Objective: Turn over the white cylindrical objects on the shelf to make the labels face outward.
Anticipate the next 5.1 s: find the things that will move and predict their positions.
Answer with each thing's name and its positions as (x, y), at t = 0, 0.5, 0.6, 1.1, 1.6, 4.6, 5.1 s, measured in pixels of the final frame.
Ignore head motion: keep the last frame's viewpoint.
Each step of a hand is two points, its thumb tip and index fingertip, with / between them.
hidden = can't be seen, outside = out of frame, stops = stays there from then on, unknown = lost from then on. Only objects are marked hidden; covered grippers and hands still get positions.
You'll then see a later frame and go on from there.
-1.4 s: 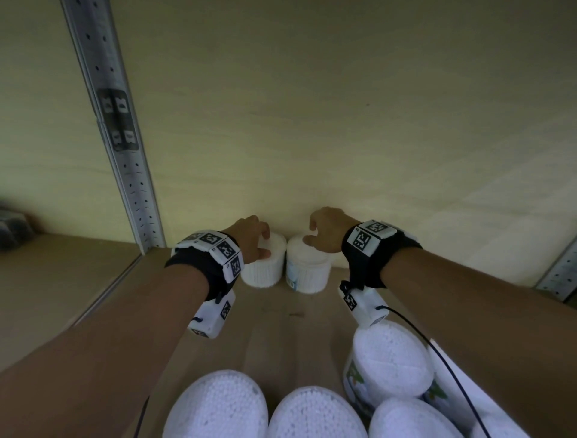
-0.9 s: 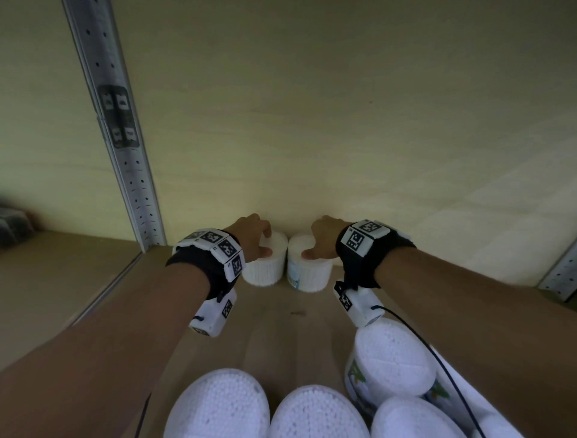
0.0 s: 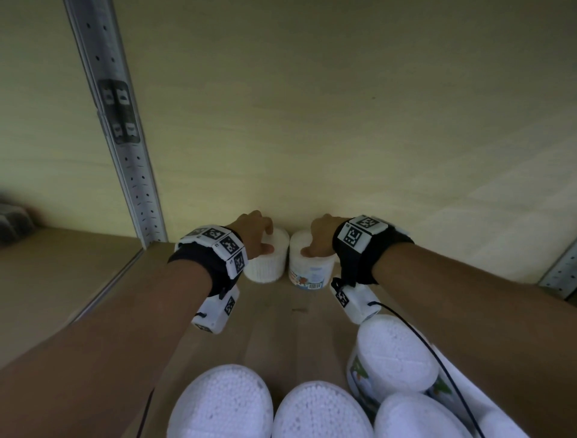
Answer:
white cylindrical cotton swab tub: (267, 258) (267, 258) (267, 258) (266, 258) (266, 259) (266, 264) (258, 306)
white cylindrical cotton swab tub: (311, 262) (311, 263) (311, 263) (311, 264) (311, 264) hidden (313, 311)
left hand: (272, 247)/(268, 232) (272, 247)/(269, 231) (272, 247)/(268, 231) (272, 246)/(269, 231) (265, 247)/(273, 231) (265, 248)/(285, 234) (259, 294)/(283, 269)
right hand: (298, 255)/(323, 250) (309, 250)/(318, 239) (314, 250)/(315, 233) (317, 252)/(304, 230) (318, 252)/(303, 230) unknown

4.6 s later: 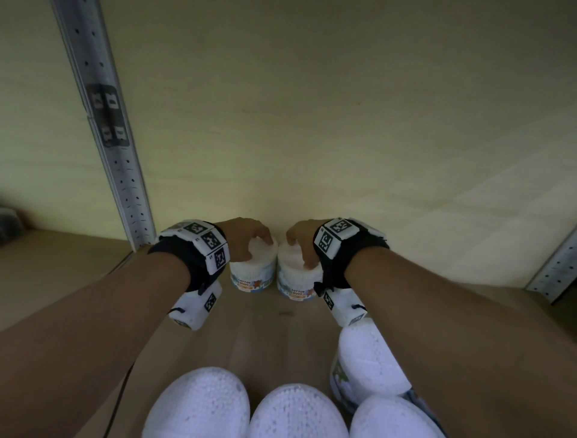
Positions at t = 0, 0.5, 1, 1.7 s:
white cylindrical cotton swab tub: (253, 267) (242, 309) (229, 351) (229, 363)
white cylindrical cotton swab tub: hidden (297, 315) (295, 332) (298, 358)
left hand: (252, 251)/(273, 237) (243, 298)/(268, 273) (226, 347)/(258, 311) (233, 334)/(258, 301)

